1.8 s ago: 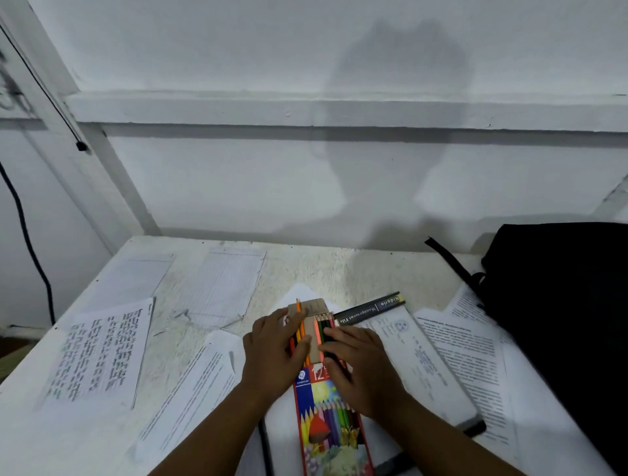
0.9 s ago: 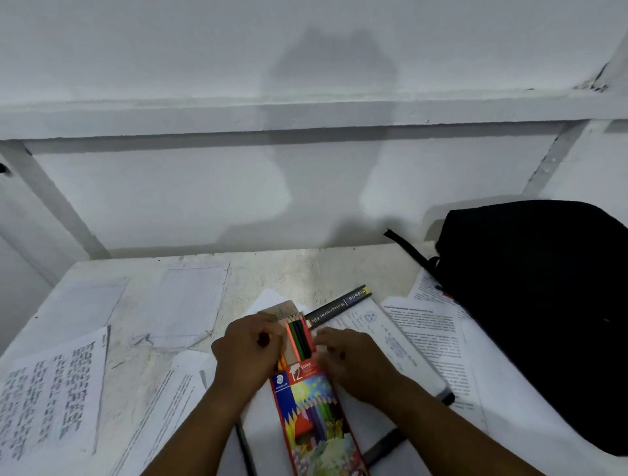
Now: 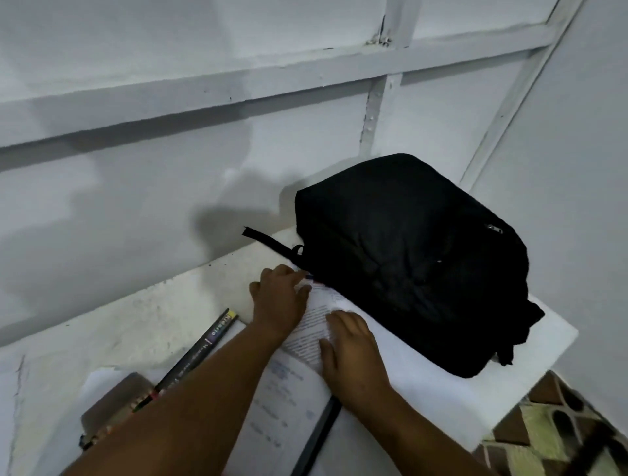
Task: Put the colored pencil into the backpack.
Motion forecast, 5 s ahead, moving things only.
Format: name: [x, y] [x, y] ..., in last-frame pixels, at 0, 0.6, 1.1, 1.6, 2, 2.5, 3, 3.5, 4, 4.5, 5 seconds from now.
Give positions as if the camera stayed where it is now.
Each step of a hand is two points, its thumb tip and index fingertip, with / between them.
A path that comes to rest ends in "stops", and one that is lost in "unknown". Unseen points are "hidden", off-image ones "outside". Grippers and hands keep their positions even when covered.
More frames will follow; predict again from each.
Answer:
dark blue pencil: hidden [328, 297] [324, 307] [289, 332] [207, 329] [21, 436] [28, 444] [18, 460] [24, 456] [22, 454] [88, 419]
light blue pencil: hidden hidden [337, 322] [357, 325] [291, 327] [170, 354] [124, 371] [125, 405] [128, 423] [132, 425] [138, 432]
left hand: [306, 282]/[306, 270] [320, 302]/[318, 300] [307, 315]/[309, 317] [252, 346]/[264, 350] [197, 391]/[207, 389] [87, 464]/[84, 466] [87, 472]/[90, 465] [84, 475]/[76, 463] [86, 474]/[84, 461] [88, 466]/[89, 462] [121, 447]/[112, 432]
right hand: [324, 339]/[327, 317] [335, 324]/[334, 307] [339, 329]/[339, 322] [323, 358]/[332, 359] [262, 384]/[266, 367] [159, 432]/[144, 402] [131, 445]/[118, 403] [142, 443]/[125, 433] [145, 442]/[132, 427] [140, 454]/[133, 448] [149, 440]/[133, 430]

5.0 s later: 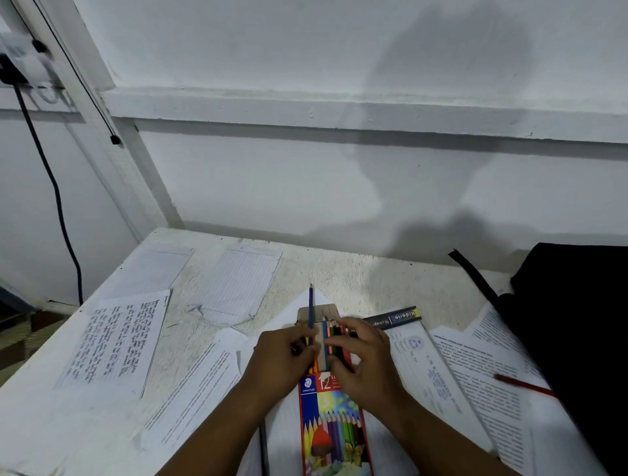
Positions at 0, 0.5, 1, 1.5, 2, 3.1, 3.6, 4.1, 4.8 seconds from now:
colored pencil box: [330, 412] [330, 412] [330, 412] [330, 412] [330, 412] [336, 426] [339, 426] [336, 426] [332, 425]
dark blue pencil: [311, 312] [310, 314] [311, 330] hidden hidden hidden hidden hidden hidden
red pencil: [524, 385] [524, 385] [524, 385] [524, 385] [524, 385] [551, 403] [507, 379] [406, 307] [334, 295]
left hand: [318, 343]/[318, 331] [318, 353]/[318, 339] [318, 359]/[317, 347] [316, 356]/[314, 330] [320, 357]/[318, 338] [323, 364]/[324, 335] [323, 363]/[323, 335] [324, 363]/[323, 335] [318, 361]/[320, 339]
right hand: [333, 353]/[326, 339] [335, 351]/[332, 335] [334, 351]/[332, 335] [327, 352]/[326, 337] [327, 350]/[329, 339] [491, 382]/[490, 396] [455, 368]/[446, 362] [370, 344]/[367, 341] [328, 345]/[331, 323]

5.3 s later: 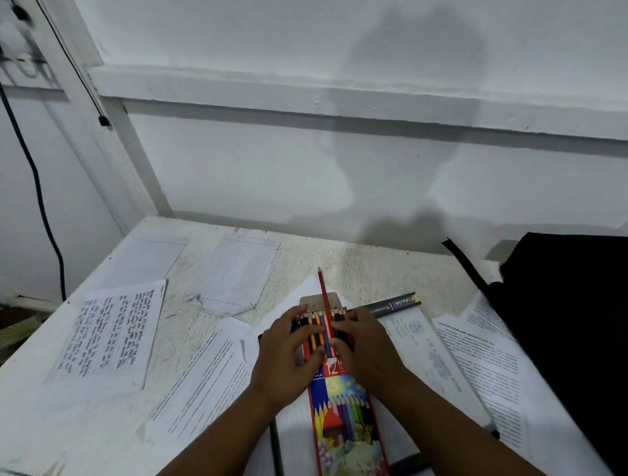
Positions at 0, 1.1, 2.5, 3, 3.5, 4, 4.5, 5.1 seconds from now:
colored pencil box: [341, 404] [342, 406] [341, 408] [342, 405] [334, 387] [346, 396] stops
red pencil: [326, 304] [330, 325] [329, 335] hidden hidden hidden hidden hidden
left hand: [325, 346]/[322, 324] [322, 343]/[322, 325] [315, 339]/[310, 319] [316, 338]/[309, 312] [316, 321]/[311, 297] [334, 319]/[336, 300] [338, 321]/[340, 311] [335, 322]/[339, 308]
right hand: [330, 336]/[330, 325] [335, 352]/[334, 343] [333, 353]/[334, 335] [338, 340]/[346, 313] [359, 313]/[363, 295] [382, 323]/[376, 307] [375, 323]/[375, 312] [371, 332]/[373, 319]

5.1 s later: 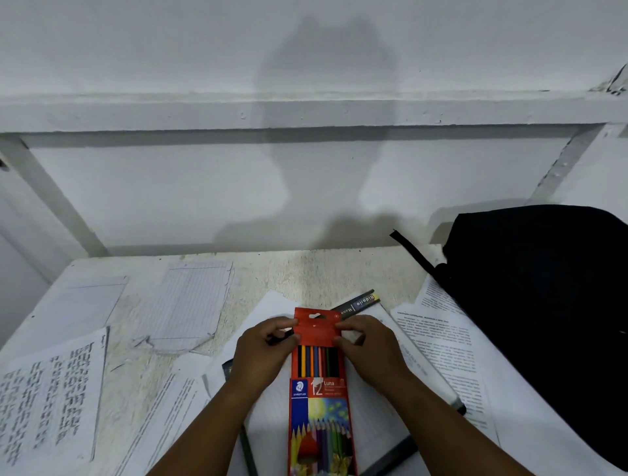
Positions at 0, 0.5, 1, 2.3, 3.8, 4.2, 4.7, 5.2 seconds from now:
colored pencil box: [320, 404] [333, 394] [331, 380] [268, 371] [242, 369] [237, 363] [232, 361] [251, 361]
left hand: [298, 335]/[299, 320] [311, 322]/[314, 307] [332, 351]/[332, 309] [226, 409]/[221, 353] [207, 408]/[201, 350] [209, 400]/[200, 346] [207, 400]/[201, 344] [221, 403]/[221, 344]
right hand: [336, 337]/[336, 323] [355, 319]/[340, 320] [387, 318]/[373, 309] [324, 376]/[341, 356] [293, 381]/[294, 368] [295, 378]/[301, 361] [284, 375]/[290, 357] [304, 373]/[301, 361]

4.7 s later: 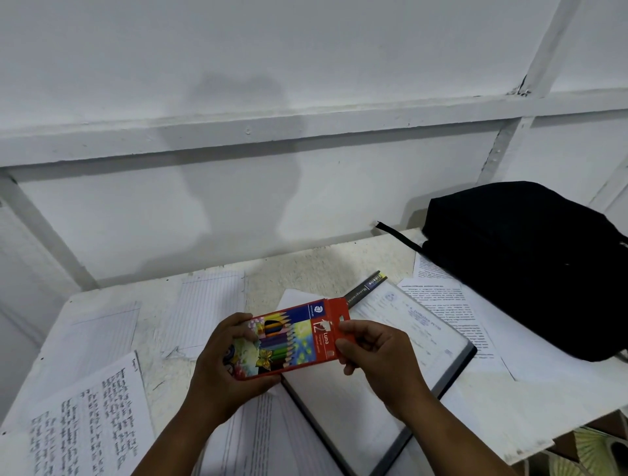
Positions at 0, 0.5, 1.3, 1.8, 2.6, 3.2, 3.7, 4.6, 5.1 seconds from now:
colored pencil box: [291, 340] [309, 335] [551, 346] outside outside outside [582, 243] [550, 237] [542, 238]
black backpack: [528, 265] [528, 265] [528, 265] [521, 252] [518, 259] [513, 268] [519, 271] [523, 280] [519, 281]
left hand: [280, 375]/[257, 333] [296, 373]/[277, 328] [486, 321]/[479, 282] [609, 327]/[624, 311] [566, 235]/[566, 224] [567, 212]/[581, 191] [578, 195]/[589, 176] [575, 199]/[584, 178] [574, 201]/[585, 180]
right hand: [339, 341]/[339, 326] [355, 336]/[352, 326] [609, 372]/[596, 352] outside outside outside [573, 255]/[588, 240] [546, 243]/[552, 225] [548, 245]/[547, 234]

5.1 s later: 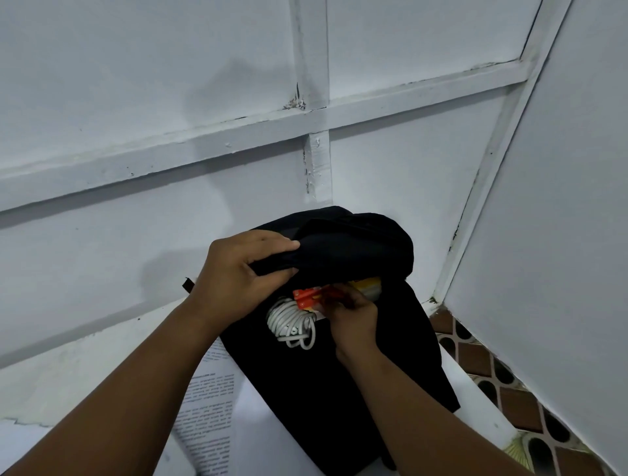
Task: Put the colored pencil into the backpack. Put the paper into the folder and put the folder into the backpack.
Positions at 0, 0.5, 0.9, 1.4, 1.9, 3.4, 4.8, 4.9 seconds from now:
black backpack: [337, 334] [335, 327] [211, 307] stops
left hand: [291, 270]/[295, 240] [311, 351]/[309, 313] [233, 440]/[234, 428] outside outside outside outside outside
right hand: [323, 306]/[322, 290] [336, 339]/[332, 334] [278, 390]/[269, 386] outside outside outside outside outside

